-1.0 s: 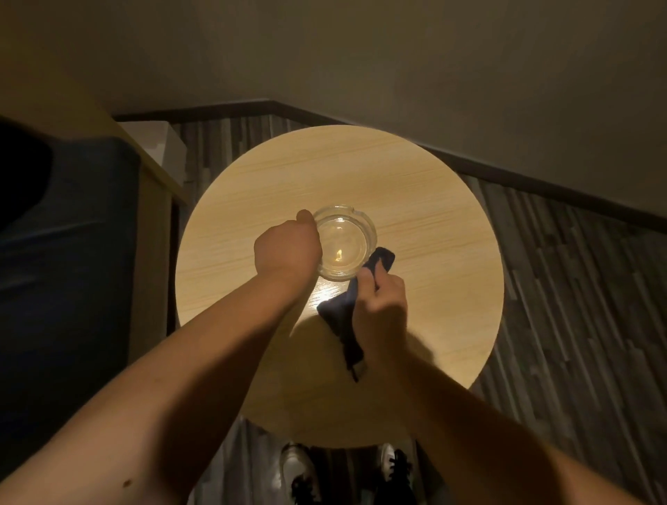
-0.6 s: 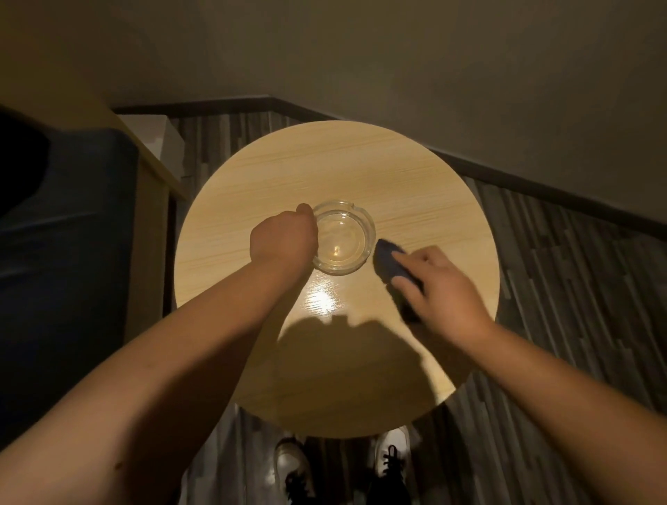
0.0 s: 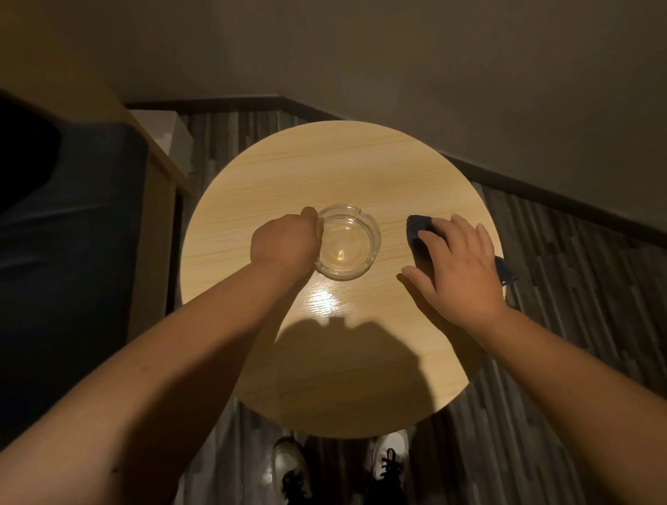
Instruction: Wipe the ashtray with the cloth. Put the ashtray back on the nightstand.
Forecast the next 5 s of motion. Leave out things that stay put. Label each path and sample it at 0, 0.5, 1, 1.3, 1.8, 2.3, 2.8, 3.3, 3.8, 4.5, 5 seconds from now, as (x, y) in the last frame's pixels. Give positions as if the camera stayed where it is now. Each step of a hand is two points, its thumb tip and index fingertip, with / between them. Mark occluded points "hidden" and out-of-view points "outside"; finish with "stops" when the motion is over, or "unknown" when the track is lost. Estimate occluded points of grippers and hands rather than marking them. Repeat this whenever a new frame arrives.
clear glass ashtray: (346, 242) (343, 242) (324, 226) (243, 203) outside hidden hidden hidden outside outside outside
left hand: (317, 214)/(305, 221) (337, 279)/(312, 209) (316, 269)/(289, 192) (240, 272)/(183, 158) outside unknown
right hand: (406, 266)/(424, 236) (343, 283)/(371, 211) (328, 271)/(353, 191) (252, 270)/(278, 143) outside unknown

